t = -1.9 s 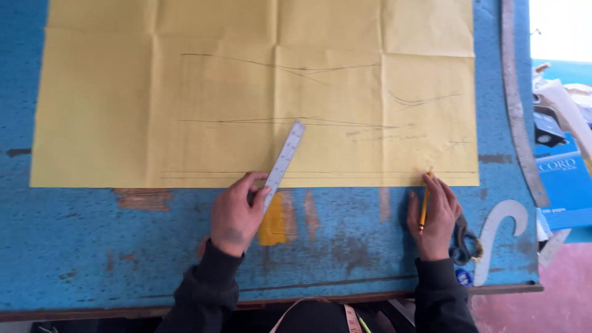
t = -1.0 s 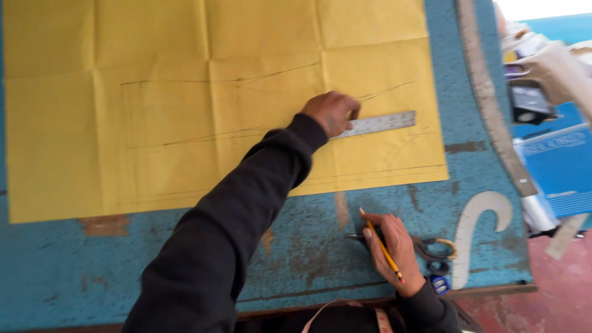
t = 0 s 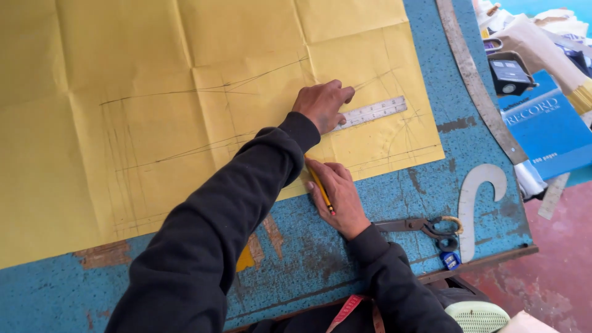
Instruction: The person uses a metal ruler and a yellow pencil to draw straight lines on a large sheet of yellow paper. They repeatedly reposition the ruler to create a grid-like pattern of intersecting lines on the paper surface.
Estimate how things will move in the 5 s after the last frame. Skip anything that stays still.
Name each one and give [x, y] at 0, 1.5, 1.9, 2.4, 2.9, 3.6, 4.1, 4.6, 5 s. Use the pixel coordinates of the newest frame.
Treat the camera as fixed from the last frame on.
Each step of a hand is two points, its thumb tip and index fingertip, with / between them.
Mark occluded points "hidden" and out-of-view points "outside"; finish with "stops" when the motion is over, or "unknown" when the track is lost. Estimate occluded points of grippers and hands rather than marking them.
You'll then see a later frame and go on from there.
straight metal ruler: [344, 120] [332, 124] stops
yellow pencil: [319, 185] [331, 170] [366, 132] [365, 133] [363, 131] [360, 133] stops
left hand: [343, 119]/[345, 105] [272, 138]/[267, 124] [271, 137]/[266, 124] [271, 134]/[268, 123] [269, 133]/[267, 124] [236, 166]/[231, 149] unknown
right hand: [308, 183]/[306, 160] [324, 169]/[319, 144] [357, 133]/[364, 109] [355, 135]/[362, 111] [352, 135]/[360, 110] [348, 139]/[356, 113] [351, 140]/[359, 116] [349, 140]/[356, 116] [347, 140]/[354, 115]

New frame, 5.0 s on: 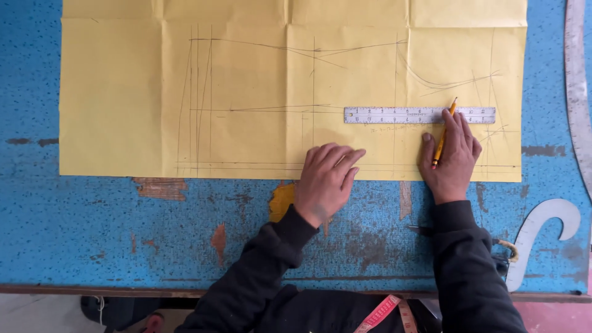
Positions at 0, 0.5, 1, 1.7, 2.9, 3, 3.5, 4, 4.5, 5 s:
straight metal ruler: [419, 115] [420, 114] [420, 114] [420, 115] [414, 101] [409, 93] [400, 80] [367, 120] [350, 191] [356, 191]
yellow pencil: [443, 134] [444, 134] [481, 138] [406, 165] [381, 155] [381, 154] [406, 198] [442, 229] [480, 176] [459, 152]
left hand: [355, 169]/[362, 151] [367, 156]/[361, 123] [359, 151]/[361, 121] [358, 153]/[363, 121] [353, 101]/[345, 90] [348, 102]/[339, 92] [345, 109]/[337, 91] [342, 153]/[343, 139] [346, 235]/[337, 220] [352, 234]/[343, 217]
right hand: [427, 135]/[444, 112] [428, 134]/[444, 111] [472, 133]/[487, 110] [397, 162]/[401, 146] [374, 152]/[373, 136] [375, 150]/[373, 134] [389, 184]/[381, 179] [428, 222]/[419, 213] [470, 181]/[464, 159] [443, 157]/[435, 134]

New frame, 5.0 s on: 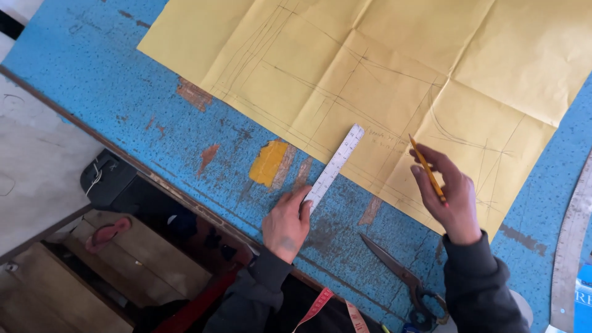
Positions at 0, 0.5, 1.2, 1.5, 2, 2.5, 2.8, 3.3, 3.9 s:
straight metal ruler: [331, 171] [334, 169] [334, 170] [335, 169] [338, 164] [337, 165] [338, 164] [337, 164] [323, 132]
yellow pencil: [427, 170] [411, 136] [410, 139] [410, 140] [409, 140] stops
left hand: [308, 202]/[310, 188] [312, 205]/[312, 191] [311, 205]/[313, 191] [313, 205]/[313, 190] [315, 199]/[316, 185] [315, 200]/[315, 186] [316, 200]/[317, 186] [315, 200]/[316, 186] [334, 160]/[313, 127]
right hand: [411, 167]/[416, 147] [391, 131]/[388, 122] [392, 134]/[387, 129] [391, 134]/[386, 128] [391, 135]/[386, 128] [390, 135]/[385, 129] stops

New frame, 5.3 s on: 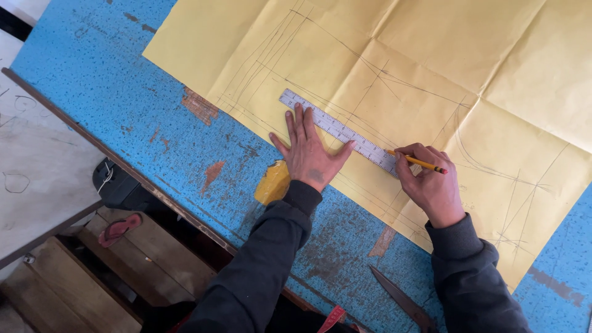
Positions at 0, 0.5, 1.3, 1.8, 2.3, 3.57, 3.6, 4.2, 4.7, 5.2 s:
straight metal ruler: [341, 133] [344, 133] [344, 132] [338, 130] [343, 133] [352, 139] [354, 141] [360, 141] [361, 140] [323, 134]
yellow pencil: [415, 161] [441, 154] [422, 161] [377, 130] [438, 161] [368, 114] [368, 113] [372, 111] [421, 141] [370, 136]
left hand: [353, 144]/[309, 108] [355, 145]/[310, 108] [355, 144]/[311, 107] [357, 144]/[311, 108] [356, 143]/[308, 107] [363, 150]/[323, 109] [364, 151]/[325, 110] [372, 153]/[331, 113] [374, 153]/[331, 113] [337, 146]/[293, 110]
right hand: [400, 156]/[396, 154] [416, 148]/[411, 140] [405, 157]/[401, 145] [360, 129]/[356, 121] [429, 162]/[430, 168] [357, 115]/[350, 110] [357, 113]/[350, 109] [359, 112]/[350, 106] [401, 147]/[396, 141] [356, 134]/[347, 122]

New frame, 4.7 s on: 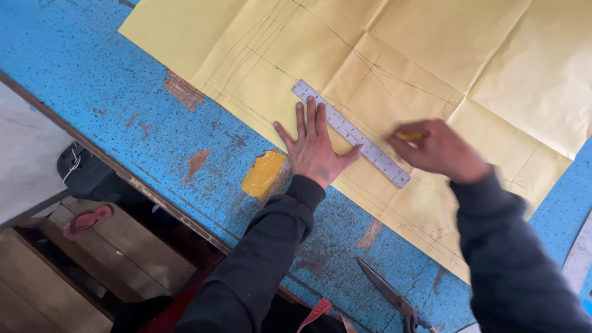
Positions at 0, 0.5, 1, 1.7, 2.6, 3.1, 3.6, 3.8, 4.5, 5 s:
straight metal ruler: [351, 133] [314, 126] [314, 126] [281, 90] [279, 87] [276, 86] [272, 85] [277, 86] [295, 107] [292, 103]
yellow pencil: [410, 136] [361, 129] [358, 123] [351, 118] [352, 119] [292, 69] [265, 54] [356, 102] [359, 107] [293, 66]
left hand: [363, 147]/[322, 105] [328, 138]/[284, 100] [326, 138]/[283, 99] [291, 98]/[249, 63] [289, 96]/[246, 61] [285, 93]/[245, 61] [285, 95]/[245, 60] [288, 97]/[241, 58] [304, 115]/[259, 76] [302, 113]/[265, 79]
right hand: [391, 141]/[386, 135] [348, 127]/[339, 114] [346, 121]/[338, 111] [339, 119]/[332, 113] [340, 119]/[332, 114] [279, 71]/[270, 58] [254, 54]/[244, 44] [338, 106]/[335, 106] [339, 102]/[334, 95] [274, 65]/[266, 59]

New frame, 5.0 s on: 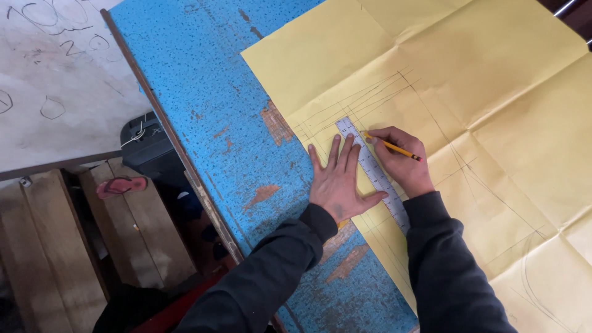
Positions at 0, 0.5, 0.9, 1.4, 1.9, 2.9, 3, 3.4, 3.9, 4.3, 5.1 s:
straight metal ruler: [378, 179] [376, 177] [377, 176] [377, 177] [379, 179] [383, 171] [385, 174] [389, 182] [354, 173] [353, 157] [337, 194]
yellow pencil: [391, 146] [388, 147] [389, 146] [388, 139] [390, 135] [392, 141] [402, 153] [507, 329] outside outside outside
left hand: [387, 194]/[359, 146] [385, 194]/[358, 146] [385, 194]/[359, 146] [384, 194]/[358, 146] [386, 192]/[360, 145] [396, 191]/[363, 145] [400, 190]/[363, 146] [396, 192]/[361, 143] [354, 186]/[349, 138] [352, 170]/[358, 121] [345, 209]/[366, 162]
right hand: [374, 138]/[368, 130] [374, 135]/[370, 126] [372, 137]/[366, 129] [372, 132]/[367, 128] [369, 133]/[366, 129] [373, 135]/[367, 128] [382, 148]/[378, 141] [491, 306]/[483, 284] outside/[500, 320] outside/[515, 319] [445, 332]/[449, 306]

